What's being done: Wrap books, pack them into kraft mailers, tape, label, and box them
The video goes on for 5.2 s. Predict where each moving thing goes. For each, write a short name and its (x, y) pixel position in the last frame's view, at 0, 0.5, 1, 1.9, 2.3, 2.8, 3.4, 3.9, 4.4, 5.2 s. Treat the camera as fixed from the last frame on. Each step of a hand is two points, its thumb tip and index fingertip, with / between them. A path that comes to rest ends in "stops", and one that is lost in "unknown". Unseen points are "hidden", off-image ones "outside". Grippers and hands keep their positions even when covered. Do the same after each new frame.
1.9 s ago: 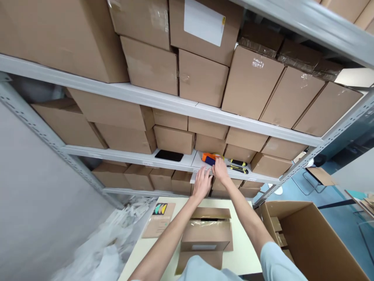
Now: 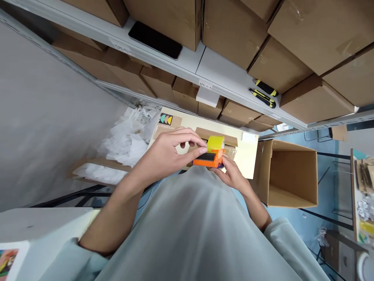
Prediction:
small brown cardboard box: (225, 144) (225, 144) (225, 144) (225, 144) (225, 144) (189, 127) (228, 145) (226, 149) (223, 150) (209, 148)
orange and blue tape dispenser: (211, 154) (221, 165) (227, 163) (217, 149) (216, 149) (215, 149) (238, 155) (245, 156) (242, 160) (232, 74)
left hand: (206, 148)/(206, 149) (213, 172)/(222, 173) (189, 184)/(197, 179) (181, 136)/(180, 139) (189, 141)/(188, 144) (204, 160)/(198, 135) (208, 160)/(199, 135) (207, 162)/(197, 135) (209, 162)/(199, 135) (236, 120)/(233, 83)
right hand: (210, 169)/(209, 164) (221, 176)/(218, 172) (230, 175)/(230, 173) (212, 147)/(223, 151) (209, 148)/(222, 152) (208, 149)/(223, 152) (236, 157)/(246, 161) (245, 159)/(250, 160) (238, 162)/(240, 163) (235, 85)/(236, 81)

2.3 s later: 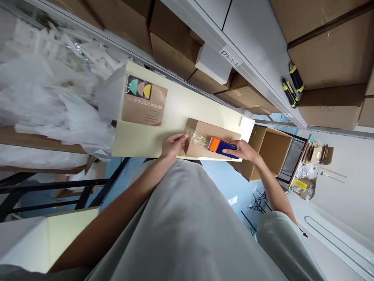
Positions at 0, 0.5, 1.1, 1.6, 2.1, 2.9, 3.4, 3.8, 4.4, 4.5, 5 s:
small brown cardboard box: (209, 139) (214, 140) (212, 143) (211, 141) (216, 142) (223, 152) (223, 152) (225, 146) (222, 144) (225, 147) (230, 138)
orange and blue tape dispenser: (224, 148) (225, 149) (245, 153) (245, 149) (240, 150) (284, 63) (267, 47) (270, 50) stops
left hand: (189, 133)/(186, 135) (209, 157)/(202, 127) (211, 155)/(201, 125) (208, 156)/(198, 124) (211, 156)/(200, 125) (263, 127)/(284, 83) (223, 132)/(212, 103) (204, 141)/(192, 130) (201, 136)/(193, 132) (204, 137)/(198, 131) (192, 146)/(190, 137)
right hand: (222, 151)/(233, 153) (222, 152)/(234, 154) (244, 157)/(250, 159) (245, 153)/(248, 152) (237, 154)/(238, 153) (286, 87)/(285, 78) (273, 74)/(284, 55) (233, 146)/(240, 140) (235, 141)/(234, 137) (237, 143)/(236, 138) (239, 154)/(238, 142)

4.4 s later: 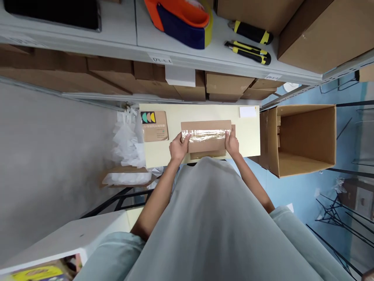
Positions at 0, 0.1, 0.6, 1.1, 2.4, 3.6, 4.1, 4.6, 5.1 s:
small brown cardboard box: (206, 137) (206, 138) (207, 127) (206, 135) (205, 131) (206, 128) (203, 126) (202, 130) (202, 130)
left hand: (188, 135)/(184, 135) (186, 135)/(184, 132) (182, 147)/(181, 139) (180, 126)/(180, 124) (186, 130)/(175, 124) (196, 149)/(197, 149) (190, 148)/(192, 143) (129, 135)/(126, 136) (149, 135)/(148, 136)
right hand: (226, 131)/(230, 128) (226, 132)/(230, 128) (227, 141)/(230, 131) (226, 126)/(229, 122) (227, 129)/(226, 130) (221, 111)/(221, 109) (224, 114)/(226, 108) (167, 152)/(169, 142) (161, 130)/(171, 127)

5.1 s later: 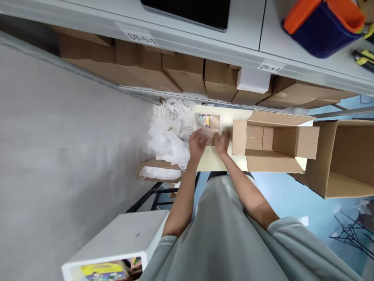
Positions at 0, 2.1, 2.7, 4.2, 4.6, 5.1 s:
small brown cardboard box: (273, 141) (282, 146) (285, 145) (270, 139) (268, 140) (271, 139)
orange and blue tape dispenser: (324, 23) (324, 23) (324, 23) (324, 23) (324, 23) (320, 4)
brown book with coloured triangles in translucent wrap: (208, 130) (270, 142) (280, 145) hidden hidden hidden
left hand: (207, 136)/(204, 137) (257, 141)/(254, 131) (269, 160)/(256, 142) (254, 133)/(245, 119) (247, 131)/(243, 116) (310, 73)/outside
right hand: (217, 132)/(224, 129) (266, 139)/(265, 134) (295, 167)/(311, 147) (285, 139)/(284, 135) (285, 138)/(285, 138) (339, 24)/outside

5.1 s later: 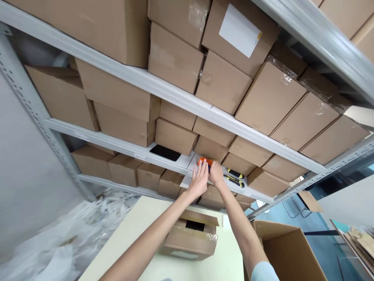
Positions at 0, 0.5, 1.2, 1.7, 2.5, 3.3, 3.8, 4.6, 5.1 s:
orange and blue tape dispenser: (207, 163) (206, 173) (193, 220) (188, 229) (207, 244) (212, 226) (204, 229) (203, 231) (208, 236)
left hand: (202, 181)/(208, 163) (192, 194)/(194, 187) (168, 219)/(172, 208) (176, 211)/(179, 212) (180, 213)/(182, 215) (177, 220)/(175, 224) (168, 225)/(168, 227) (189, 252)/(184, 215) (191, 256)/(184, 219)
right hand: (208, 168)/(211, 163) (201, 179)/(203, 176) (175, 232)/(182, 221) (178, 249)/(186, 237) (207, 260)/(211, 254) (214, 229)/(213, 227) (205, 230)/(203, 230) (203, 234)/(204, 232) (210, 242)/(214, 239)

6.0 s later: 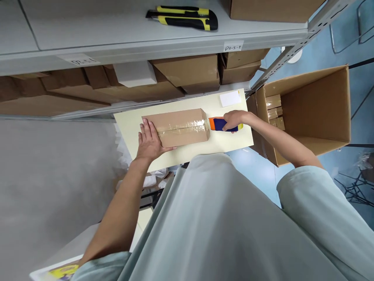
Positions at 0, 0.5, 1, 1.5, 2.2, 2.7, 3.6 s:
small brown cardboard box: (177, 129) (178, 128) (172, 129) (172, 129) (177, 127) (177, 127) (161, 128)
orange and blue tape dispenser: (225, 124) (229, 127) (168, 74) outside outside stops
left hand: (179, 145)/(149, 121) (179, 146)/(151, 122) (188, 135)/(144, 91) (145, 98)/outside (162, 127)/(147, 123) (159, 127)/(149, 121) (141, 153)/(139, 148)
right hand: (226, 132)/(229, 131) (225, 136)/(225, 130) (175, 91)/(181, 80) outside (191, 123)/(206, 112) (193, 120)/(205, 110) (192, 142)/(192, 139)

